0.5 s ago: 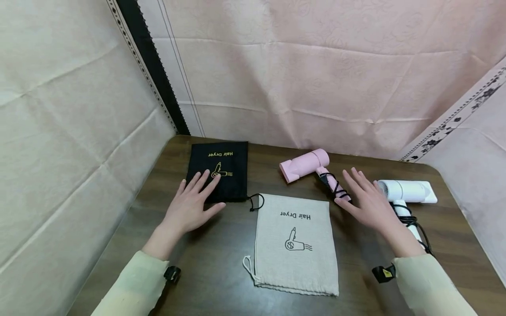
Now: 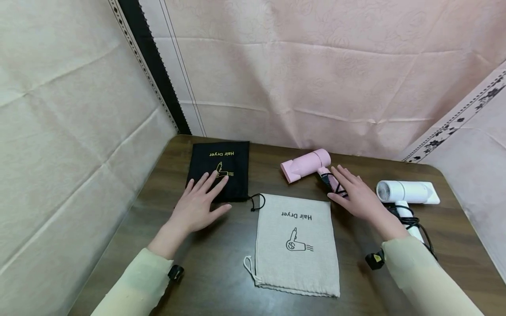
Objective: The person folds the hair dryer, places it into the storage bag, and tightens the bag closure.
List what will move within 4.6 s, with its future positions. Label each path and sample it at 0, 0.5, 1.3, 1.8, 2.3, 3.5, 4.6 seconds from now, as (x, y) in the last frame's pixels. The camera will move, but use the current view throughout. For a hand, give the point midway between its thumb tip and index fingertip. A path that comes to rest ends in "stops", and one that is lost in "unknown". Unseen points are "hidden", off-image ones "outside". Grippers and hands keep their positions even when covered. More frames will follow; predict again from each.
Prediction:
pink hair dryer: (317, 171) (317, 171) (312, 170) (303, 172) (301, 170) (300, 170) (286, 171)
right hand: (328, 182) (326, 183) (330, 179) (323, 172) (321, 166) (312, 166) (298, 156)

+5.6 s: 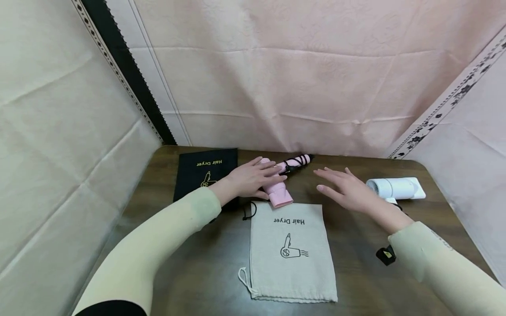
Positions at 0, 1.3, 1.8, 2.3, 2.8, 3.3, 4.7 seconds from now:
pink hair dryer: (278, 178) (281, 184) (282, 185) (283, 185) (282, 186) (279, 194) (266, 200)
left hand: (276, 188) (286, 196) (283, 196) (283, 196) (281, 199) (272, 201) (260, 208)

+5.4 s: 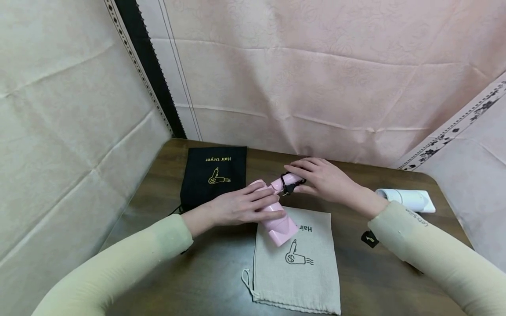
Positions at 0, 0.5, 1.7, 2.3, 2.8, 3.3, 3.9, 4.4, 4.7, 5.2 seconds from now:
pink hair dryer: (275, 203) (277, 201) (290, 203) (285, 208) (280, 209) (280, 209) (285, 203) (290, 196) (289, 198) (289, 201)
left hand: (269, 211) (271, 208) (283, 209) (278, 221) (274, 223) (275, 222) (278, 212) (285, 204) (281, 208) (279, 210)
right hand: (289, 179) (290, 177) (299, 180) (303, 188) (295, 190) (295, 186) (295, 182) (298, 179) (301, 184) (299, 190)

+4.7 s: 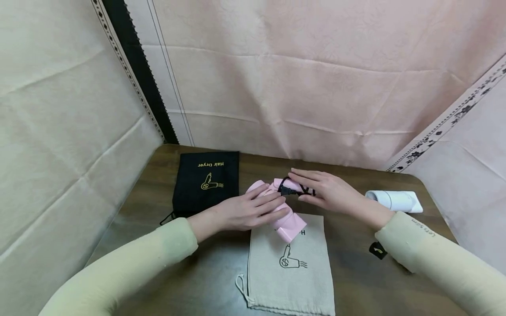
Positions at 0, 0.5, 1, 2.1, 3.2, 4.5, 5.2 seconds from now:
pink hair dryer: (282, 202) (282, 205) (281, 205) (279, 191) (285, 185) (283, 185) (276, 185)
left hand: (274, 212) (272, 214) (273, 211) (272, 199) (279, 191) (263, 185) (224, 193)
right hand: (293, 188) (291, 193) (290, 193) (286, 187) (301, 189) (296, 189) (277, 183)

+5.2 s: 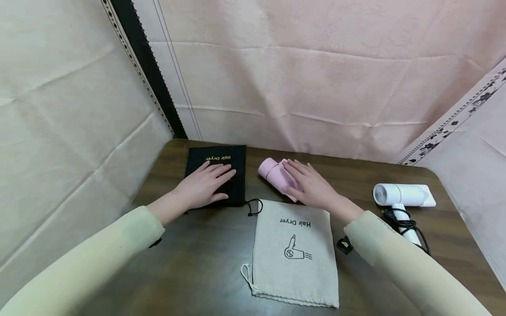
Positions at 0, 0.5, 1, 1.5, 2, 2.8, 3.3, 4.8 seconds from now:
left hand: (230, 185) (215, 196) (211, 201) (212, 203) (211, 202) (218, 199) stops

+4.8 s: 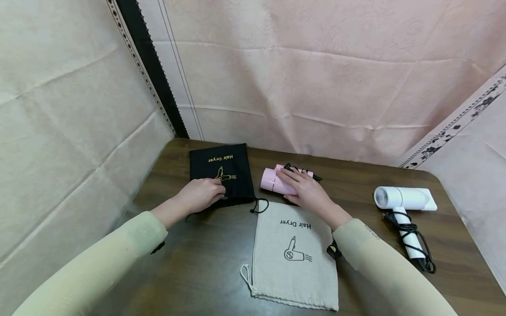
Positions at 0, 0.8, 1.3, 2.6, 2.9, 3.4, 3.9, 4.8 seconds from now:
pink hair dryer: (286, 180) (287, 172) (280, 181) (266, 202) (272, 193) (273, 188) (267, 201) (267, 191)
black drawstring bag: (221, 176) (222, 176) (226, 176) (235, 176) (234, 176) (230, 175) stops
left hand: (221, 198) (223, 187) (230, 171) (248, 172) (247, 180) stops
right hand: (280, 184) (281, 178) (276, 187) (263, 205) (268, 196) (266, 193) (261, 207) (260, 197)

